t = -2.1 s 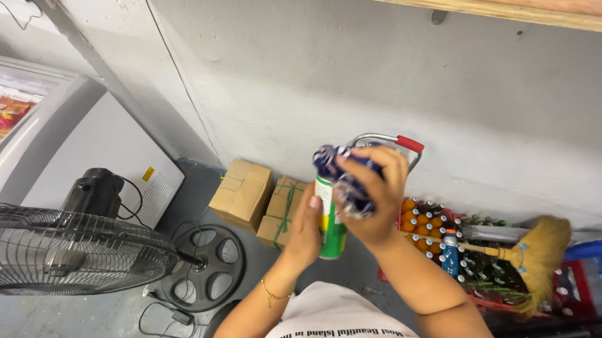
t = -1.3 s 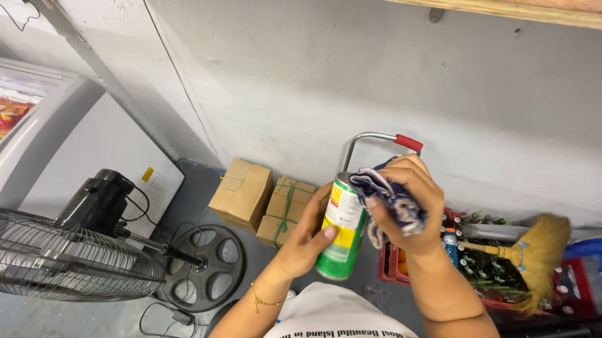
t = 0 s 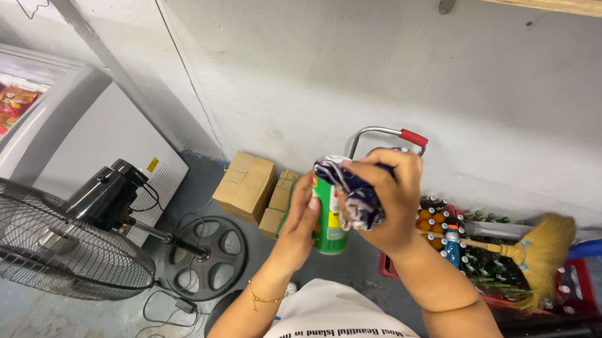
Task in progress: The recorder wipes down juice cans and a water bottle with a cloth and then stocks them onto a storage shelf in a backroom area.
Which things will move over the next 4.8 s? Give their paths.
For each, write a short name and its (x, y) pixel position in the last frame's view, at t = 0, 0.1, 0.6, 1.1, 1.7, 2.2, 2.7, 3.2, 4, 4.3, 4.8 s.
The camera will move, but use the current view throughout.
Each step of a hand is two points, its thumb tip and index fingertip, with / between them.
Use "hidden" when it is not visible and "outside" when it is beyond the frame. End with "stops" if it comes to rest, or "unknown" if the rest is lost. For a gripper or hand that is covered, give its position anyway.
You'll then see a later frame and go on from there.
green Del Monte juice can: (328, 208) (316, 187) (327, 219) (279, 208) (259, 211) (252, 220) (281, 233) (285, 246) (295, 222) (289, 199) (353, 189)
navy patterned cloth: (354, 192) (333, 210) (370, 204) (313, 243) (301, 255) (294, 249) (306, 219) (319, 216) (332, 193) (320, 229) (405, 186)
left hand: (316, 200)/(319, 168) (299, 194)/(299, 159) (303, 214)/(309, 173) (249, 201)/(286, 184) (236, 219)/(235, 185) (241, 232)/(232, 199) (274, 237)/(259, 206) (306, 266)/(281, 222) (297, 232)/(279, 194) (272, 201)/(273, 177) (381, 214)/(356, 157)
right hand: (334, 188)/(343, 164) (317, 212)/(315, 183) (344, 198)/(348, 174) (295, 251)/(289, 233) (288, 268)/(274, 253) (274, 262)/(267, 243) (287, 226)/(278, 213) (299, 230)/(288, 223) (313, 201)/(320, 188) (306, 245)/(299, 229) (379, 180)/(371, 149)

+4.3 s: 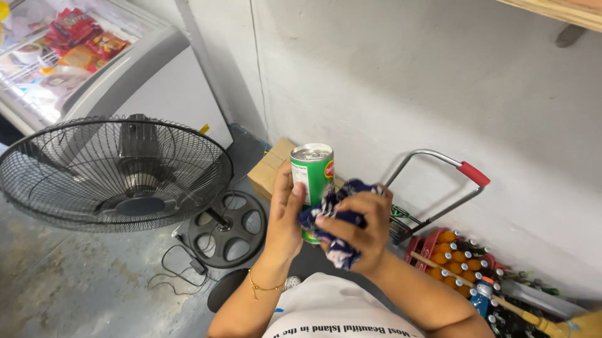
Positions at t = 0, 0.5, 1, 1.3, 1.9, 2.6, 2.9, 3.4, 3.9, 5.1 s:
green Del Monte juice can: (313, 186) (380, 193) (556, 35) outside outside outside outside outside outside hidden
navy patterned cloth: (337, 223) (437, 204) (595, 97) outside outside outside outside outside outside outside
left hand: (297, 184)/(303, 162) (403, 225)/(392, 161) (539, 79)/outside outside outside outside outside outside outside outside
right hand: (318, 234)/(315, 218) (411, 191)/(410, 157) (559, 82)/(596, 43) outside outside outside outside outside outside outside

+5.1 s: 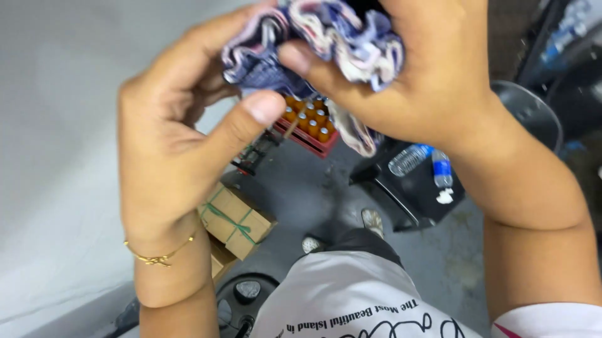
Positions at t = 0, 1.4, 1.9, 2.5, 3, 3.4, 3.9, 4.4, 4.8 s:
navy patterned cloth: (315, 56) (439, 130) (427, 150) (456, 107) (432, 73) (372, 106) (308, 247) (322, 158) (333, 167)
Pocari Sweat bottle with blue label: (442, 169) (430, 127) (420, 150) (436, 136) (425, 141) (387, 194) (270, 233) (357, 243) (350, 253)
left hand: (284, 101)/(258, 16) (427, 132)/(417, 143) (433, 140)/(419, 148) (446, 148)/(428, 135) (412, 157)/(425, 152) (380, 220)/(387, 185) (288, 264)/(259, 235) (343, 264)/(330, 219) (349, 279)/(321, 232)
right hand: (318, 57)/(352, 9) (433, 131)/(445, 131) (422, 148)/(430, 154) (447, 111)/(455, 112) (431, 95)/(428, 70) (379, 131)/(358, 99) (324, 282)/(298, 199) (336, 199)/(312, 133) (323, 222)/(308, 157)

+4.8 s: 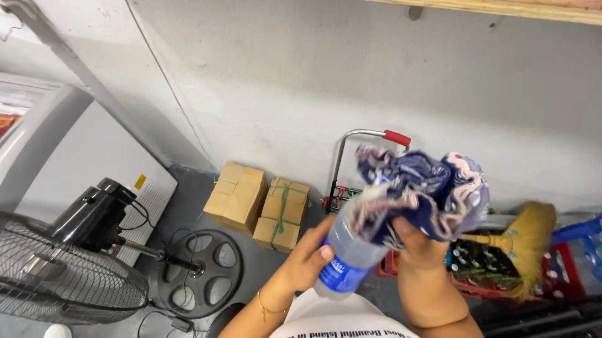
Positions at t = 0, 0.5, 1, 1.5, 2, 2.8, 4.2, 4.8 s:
navy patterned cloth: (423, 192) (318, 251) (434, 187) (334, 240) (380, 210) (401, 194) (373, 187) (342, 236)
Pocari Sweat bottle with blue label: (354, 246) (281, 187) (357, 265) (302, 196) (311, 193) (354, 250) (340, 241) (311, 200)
left hand: (334, 251)/(353, 224) (262, 208)/(281, 175) (332, 240)/(352, 247) (296, 222)/(278, 180) (314, 231)/(289, 176) (340, 253)/(349, 217) (323, 250)/(326, 208) (303, 234)/(285, 186)
right hand: (375, 207)/(421, 171) (310, 253)/(338, 209) (391, 208)/(412, 168) (317, 270)/(342, 205) (385, 230)/(359, 211) (374, 217)/(398, 176) (357, 222)/(370, 167) (320, 258)/(345, 204)

